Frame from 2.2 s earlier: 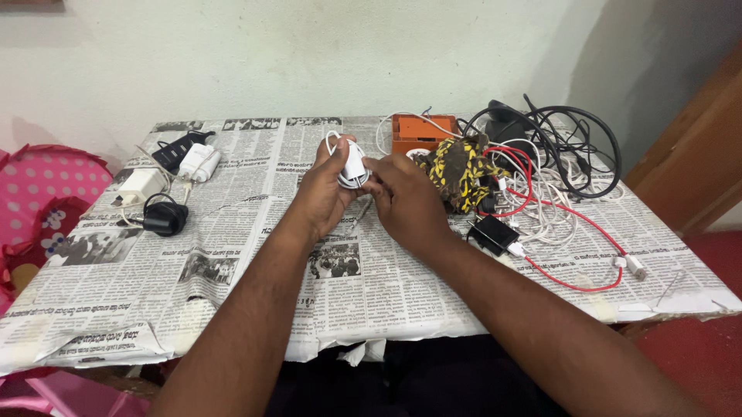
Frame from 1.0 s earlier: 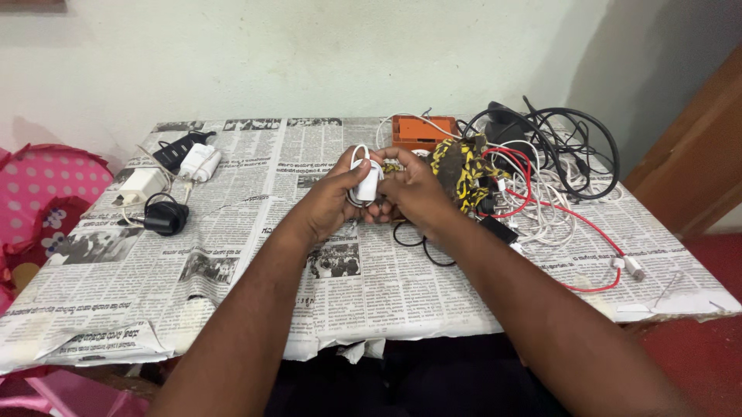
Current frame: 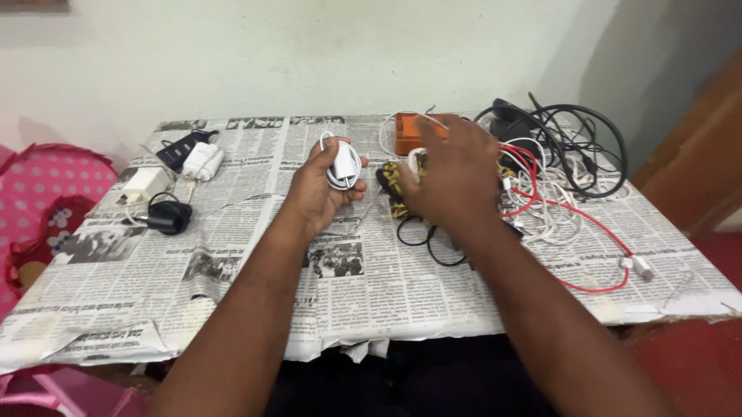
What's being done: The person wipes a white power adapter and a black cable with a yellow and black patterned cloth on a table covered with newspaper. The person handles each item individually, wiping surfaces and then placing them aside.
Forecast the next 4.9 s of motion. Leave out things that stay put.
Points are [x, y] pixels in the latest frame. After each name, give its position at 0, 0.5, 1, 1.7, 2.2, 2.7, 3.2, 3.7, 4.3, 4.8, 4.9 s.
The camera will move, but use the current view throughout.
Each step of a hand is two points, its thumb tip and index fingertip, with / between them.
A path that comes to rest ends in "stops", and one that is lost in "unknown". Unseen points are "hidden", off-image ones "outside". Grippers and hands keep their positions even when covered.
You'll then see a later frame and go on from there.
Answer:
white power adapter with wrapped cord: [343, 164] [351, 171] [355, 159] [364, 154] [371, 150] [337, 156] [374, 172] [358, 171] [368, 176] [369, 178] [361, 168]
yellow and black patterned cloth: [400, 185] [391, 150] [376, 187] [390, 184] [398, 179] [394, 170] [388, 169] [376, 174] [387, 188] [390, 154] [388, 157]
left hand: [330, 138]/[348, 141] [338, 148]/[368, 152] [356, 145]/[375, 143] [366, 156]/[379, 157] [371, 153]/[388, 149] [316, 136]/[337, 131] [363, 153]/[377, 150] [346, 155]/[357, 154] [356, 152]/[372, 152] [354, 148]/[389, 164] [345, 149]/[379, 150]
right hand: [403, 172]/[421, 131] [394, 168]/[389, 142] [375, 195]/[378, 161] [378, 175]/[388, 164] [389, 162]/[396, 155] [409, 155]/[421, 134] [384, 163]/[394, 150] [384, 194]/[356, 167] [388, 174]/[384, 160] [382, 179]/[372, 163] [379, 188]/[371, 170]

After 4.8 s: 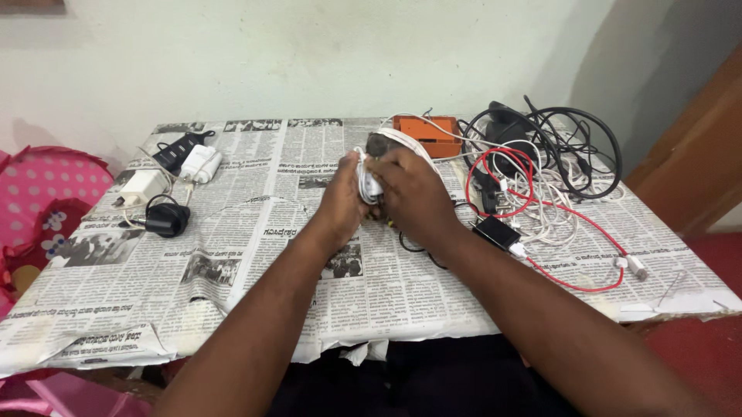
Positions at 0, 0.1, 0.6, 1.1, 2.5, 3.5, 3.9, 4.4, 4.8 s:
white power adapter with wrapped cord: [368, 180] [359, 170] [360, 174] [360, 174] [352, 163] [344, 173] [343, 164] [325, 160] [336, 152]
yellow and black patterned cloth: [388, 156] [387, 159] [388, 153] [382, 155] [372, 181] [362, 185] [374, 176] [363, 191] [354, 187]
left hand: [353, 150]/[388, 166] [344, 152]/[377, 152] [346, 144]/[389, 162] [348, 142]/[386, 164] [356, 157]/[365, 150] [338, 156]/[355, 155] [331, 152]/[354, 152] [310, 142]/[321, 129] [323, 155]/[329, 145]
right hand: [381, 181]/[371, 165] [378, 190]/[370, 172] [380, 189]/[370, 177] [372, 182]/[369, 171] [381, 173]/[379, 156] [364, 195]/[368, 136] [381, 175]/[385, 123] [381, 201]/[360, 154] [370, 208]/[343, 161]

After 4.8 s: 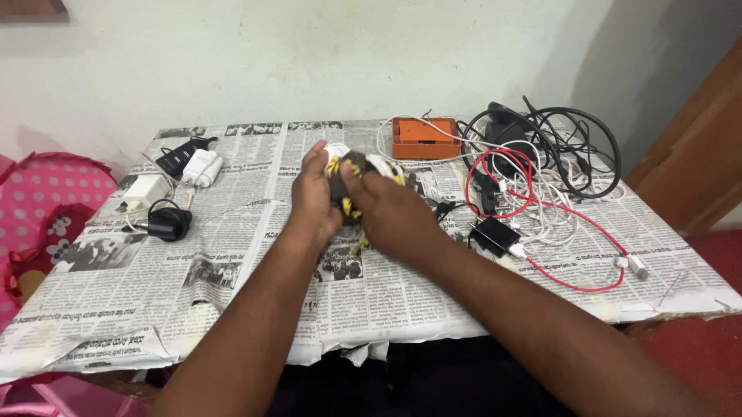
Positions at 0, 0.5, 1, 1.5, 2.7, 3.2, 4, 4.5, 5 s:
white power adapter with wrapped cord: [335, 154] [341, 154] [334, 158] [331, 160] [318, 161] [333, 173] [337, 168] [351, 181] [343, 172]
yellow and black patterned cloth: [352, 189] [356, 189] [356, 187] [354, 188] [359, 195] [353, 182] [354, 190] [372, 178] [360, 186]
left hand: [323, 158]/[328, 147] [333, 154]/[331, 143] [334, 156]/[317, 148] [324, 154]/[305, 155] [300, 150]/[309, 143] [337, 144]/[353, 150] [326, 151]/[358, 159] [344, 157]/[355, 151] [333, 149]/[354, 148]
right hand: [369, 210]/[341, 164] [375, 198]/[355, 156] [373, 200]/[364, 151] [374, 207]/[355, 170] [372, 211]/[355, 188] [371, 196]/[350, 162] [360, 200]/[353, 186] [371, 178]/[369, 153] [371, 194]/[358, 163]

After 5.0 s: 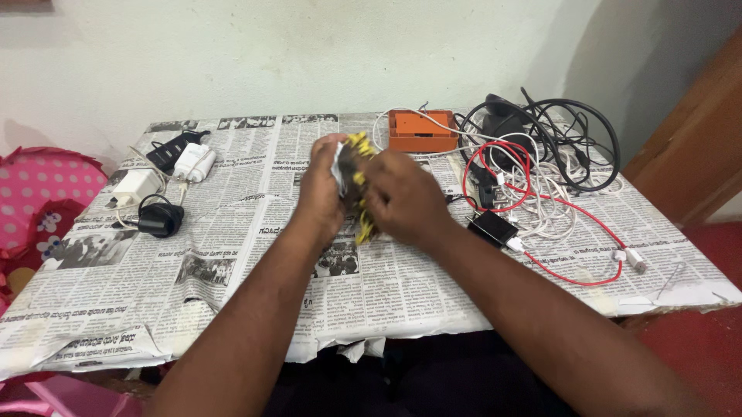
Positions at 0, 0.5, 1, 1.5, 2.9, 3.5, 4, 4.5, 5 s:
white power adapter with wrapped cord: [339, 166] [325, 155] [330, 148] [331, 155] [334, 162] [337, 173] [324, 159] [328, 161] [320, 154]
yellow and black patterned cloth: [356, 180] [342, 180] [339, 179] [348, 179] [354, 179] [351, 177] [358, 178] [349, 186] [345, 184]
left hand: [328, 142]/[350, 141] [302, 130]/[341, 141] [304, 132]/[336, 146] [295, 128]/[345, 136] [323, 133]/[340, 139] [321, 137]/[341, 146] [291, 130]/[330, 139] [300, 132]/[330, 141] [299, 129]/[325, 140]
right hand: [367, 187]/[353, 156] [367, 202]/[341, 153] [366, 199]/[341, 161] [369, 201]/[351, 159] [369, 197]/[352, 161] [370, 196]/[341, 152] [381, 193]/[356, 157] [368, 198]/[341, 165] [364, 198]/[336, 155]

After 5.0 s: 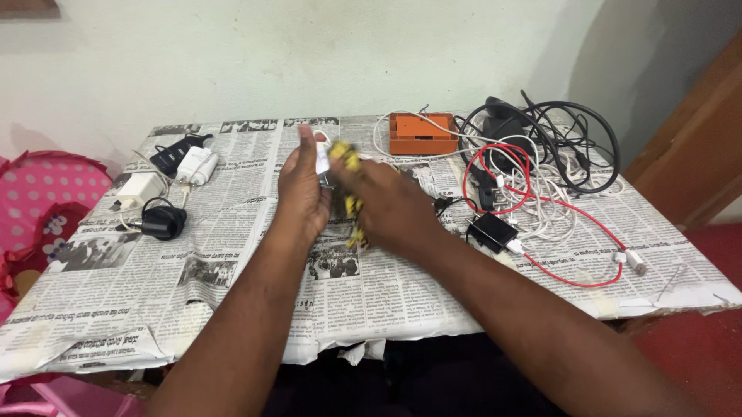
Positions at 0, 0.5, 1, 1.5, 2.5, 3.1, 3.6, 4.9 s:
white power adapter with wrapped cord: [321, 158] [328, 168] [319, 165] [332, 138] [322, 160] [352, 160] hidden [328, 172]
yellow and black patterned cloth: [345, 188] [352, 181] [347, 192] [346, 190] [343, 199] [352, 215] [373, 196] [374, 184]
left hand: [300, 133]/[326, 144] [314, 139]/[344, 148] [307, 136]/[326, 146] [317, 125]/[342, 139] [290, 134]/[320, 142] [302, 141]/[347, 145] [341, 150]/[366, 160] [343, 149]/[324, 139]
right hand: [365, 201]/[337, 159] [367, 201]/[347, 151] [368, 207]/[343, 181] [363, 206]/[337, 158] [359, 214]/[338, 183] [367, 198]/[346, 173] [390, 182]/[371, 156] [388, 176]/[380, 151]

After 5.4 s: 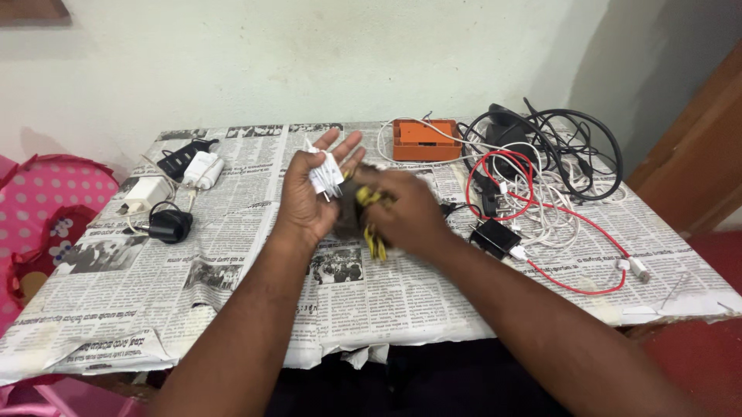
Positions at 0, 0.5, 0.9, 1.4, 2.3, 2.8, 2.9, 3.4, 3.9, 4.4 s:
white power adapter with wrapped cord: [325, 173] [328, 177] [340, 177] [290, 145] [116, 229] [114, 227] [114, 225] [110, 237] stops
yellow and black patterned cloth: [362, 208] [365, 218] [389, 177] [379, 186] [374, 186] [374, 188] [373, 188] [364, 211] [321, 161] [321, 181]
thin black cable: [451, 210] [451, 210] [451, 210] [451, 210] [451, 210] [451, 210] [451, 210] [451, 210] [431, 238] [439, 233]
left hand: [326, 153]/[340, 133] [323, 158]/[341, 138] [345, 158]/[345, 165] [303, 133]/[270, 130] [139, 232]/[92, 220] [139, 258]/[101, 227] [145, 256]/[100, 225] [349, 225]/[373, 155] [308, 175]/[309, 146] [339, 182]/[339, 163]
right hand: [372, 207]/[363, 185] [353, 225]/[355, 210] [412, 173]/[413, 145] [379, 185]/[391, 149] [381, 181]/[383, 148] [381, 181]/[384, 149] [379, 182]/[383, 150] [372, 197]/[372, 175] [427, 161]/[436, 147] [423, 191]/[425, 186]

